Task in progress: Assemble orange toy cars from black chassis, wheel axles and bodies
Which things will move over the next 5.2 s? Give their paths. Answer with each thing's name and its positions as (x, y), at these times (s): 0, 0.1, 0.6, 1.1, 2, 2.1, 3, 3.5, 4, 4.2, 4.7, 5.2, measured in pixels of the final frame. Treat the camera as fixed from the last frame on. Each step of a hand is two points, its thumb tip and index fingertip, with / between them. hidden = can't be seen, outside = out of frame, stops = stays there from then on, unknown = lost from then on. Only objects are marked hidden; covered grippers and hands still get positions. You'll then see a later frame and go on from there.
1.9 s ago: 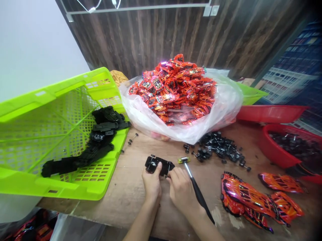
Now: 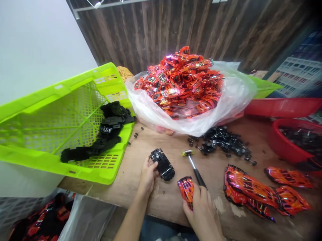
black car chassis: (163, 165) (165, 166) (176, 173) hidden hidden hidden (184, 182) (181, 184) (179, 174) (180, 174) (185, 173) hidden
orange car body: (187, 191) (195, 184) (184, 175) (187, 185) (183, 183) (182, 181) (182, 175) (181, 175) (178, 182) (179, 178) (180, 168) (195, 182)
small black-handled mallet: (197, 174) (197, 174) (197, 174) (197, 174) (197, 174) (197, 174) (197, 174) (197, 174) (207, 180) (217, 205) (202, 181) (196, 179)
left hand: (159, 162)/(155, 154) (163, 163)/(157, 155) (180, 175)/(177, 164) (189, 183)/(184, 173) (179, 175)/(178, 175) (179, 177)/(177, 175) (178, 180)/(180, 174) (184, 178)/(181, 176) (175, 169)/(172, 164) (175, 169)/(172, 164) (180, 172)/(180, 155) (183, 185)/(194, 174)
right hand: (189, 196)/(192, 184) (192, 190)/(198, 179) (180, 181)/(187, 165) (190, 177)/(186, 168) (186, 182)/(184, 178) (187, 184)/(185, 180) (186, 183)/(184, 174) (189, 172)/(186, 175) (207, 186)/(207, 189) (218, 216)/(209, 215) (205, 191)/(201, 182) (202, 186)/(194, 178)

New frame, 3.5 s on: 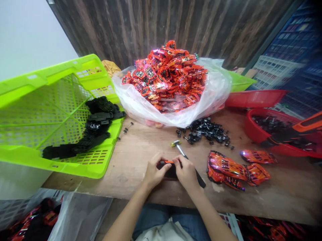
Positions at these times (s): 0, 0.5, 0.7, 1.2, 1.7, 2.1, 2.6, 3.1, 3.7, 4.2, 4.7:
black car chassis: (169, 170) (168, 163) (169, 162) (171, 159) hidden hidden hidden hidden hidden hidden hidden
orange car body: (168, 162) (167, 169) (166, 165) (166, 155) (178, 164) (238, 152) (237, 157) stops
small black-handled mallet: (187, 160) (189, 162) (197, 181) (186, 165) (182, 165) stops
black car chassis: hidden hidden hidden hidden hidden hidden hidden (134, 145) (153, 148) (166, 163) (165, 163)
black wheel axle with gearbox: hidden hidden hidden hidden hidden hidden hidden (164, 158) (174, 157) (169, 154) (169, 152)
left hand: (171, 164)/(168, 163) (164, 158)/(161, 154) (164, 158)/(161, 155) (166, 159)/(166, 144) (169, 169)/(178, 159) (118, 128)/(109, 124) (121, 129)/(108, 130) (134, 144)/(130, 140) (157, 143)/(153, 140) (170, 161)/(173, 156) (172, 160)/(170, 158)
right hand: (175, 159)/(173, 162) (192, 169)/(192, 172) (200, 191)/(193, 193) (189, 173)/(187, 167) (185, 168)/(178, 161) (235, 151)/(237, 151) (201, 140)/(197, 137) (167, 158)/(167, 156) (169, 158)/(171, 154) (171, 159)/(170, 153) (171, 158)/(166, 148)

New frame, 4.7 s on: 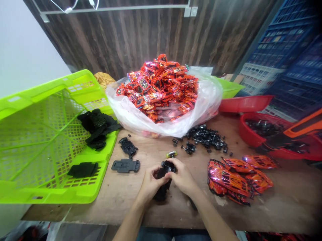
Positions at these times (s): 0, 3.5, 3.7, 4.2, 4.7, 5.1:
black car chassis: (128, 147) (128, 147) (110, 152) (121, 154) stops
round red basket: (276, 135) (173, 140) (169, 132) (167, 131) (161, 126) (154, 122)
heap of black wheel axles: (269, 130) (172, 141) (169, 133) (168, 130) (162, 125) (155, 124)
left hand: (171, 176)/(168, 174) (144, 135)/(144, 131) (135, 146)/(134, 141) (147, 137)/(136, 132) (146, 138)/(131, 132) (149, 128)/(134, 121)
right hand: (170, 173)/(164, 162) (198, 136)/(203, 136) (189, 129)/(195, 131) (187, 134)/(189, 136) (181, 138)/(182, 142) (175, 133)/(176, 138)

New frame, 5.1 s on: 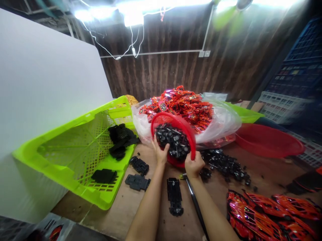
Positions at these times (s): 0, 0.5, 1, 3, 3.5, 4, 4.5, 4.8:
round red basket: (174, 139) (176, 139) (175, 140) hidden hidden (267, 138) stops
heap of black wheel axles: (173, 142) (168, 152) (168, 156) stops
left hand: (167, 144)/(154, 136) (154, 152)/(146, 143) (154, 152)/(150, 147) (161, 154)/(160, 150) (177, 208)/(176, 187) (169, 202)/(171, 186) (169, 193)/(165, 186) (168, 197)/(168, 200)

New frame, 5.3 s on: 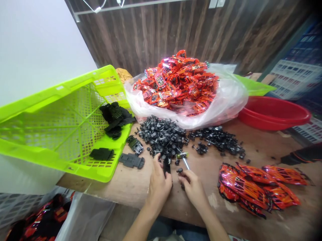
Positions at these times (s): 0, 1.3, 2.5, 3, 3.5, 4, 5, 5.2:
black car chassis: (167, 167) (169, 167) hidden (146, 176) (162, 179) (177, 187) hidden hidden
orange car body: hidden hidden (204, 92) (184, 198) (185, 187) (186, 187) (187, 197) (183, 186)
left hand: (166, 172)/(160, 154) (168, 165)/(158, 156) unknown
right hand: (181, 176)/(177, 177) (173, 181)/(180, 160) (206, 97)/(207, 96) (198, 189)/(189, 190) (185, 193)/(190, 182) (181, 192)/(187, 181) (188, 186)/(187, 180) (183, 190)/(185, 175)

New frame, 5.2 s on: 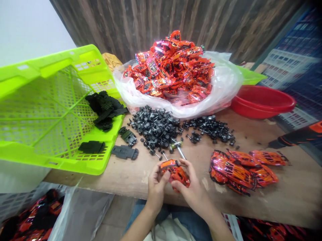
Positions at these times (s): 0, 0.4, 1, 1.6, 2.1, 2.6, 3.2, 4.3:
small black-handled mallet: (184, 160) (184, 160) (184, 160) (184, 160) (184, 160) (184, 160) (184, 160) (214, 221)
orange car body: (176, 174) (176, 171) (177, 171) (178, 183) (169, 179) (172, 184) (174, 181) (168, 165)
left hand: (169, 172)/(168, 164) (172, 178)/(169, 160) (172, 177)/(167, 159) (177, 182)/(173, 170) (168, 178)/(165, 173) (170, 193)/(168, 175) (174, 185)/(170, 181) (170, 170)/(170, 168)
right hand: (176, 178)/(178, 164) (174, 177)/(175, 167) (174, 178)/(181, 164) (181, 177)/(178, 167) (176, 182)/(173, 176) (179, 174)/(174, 175) (180, 176)/(179, 178) (213, 232)/(208, 226)

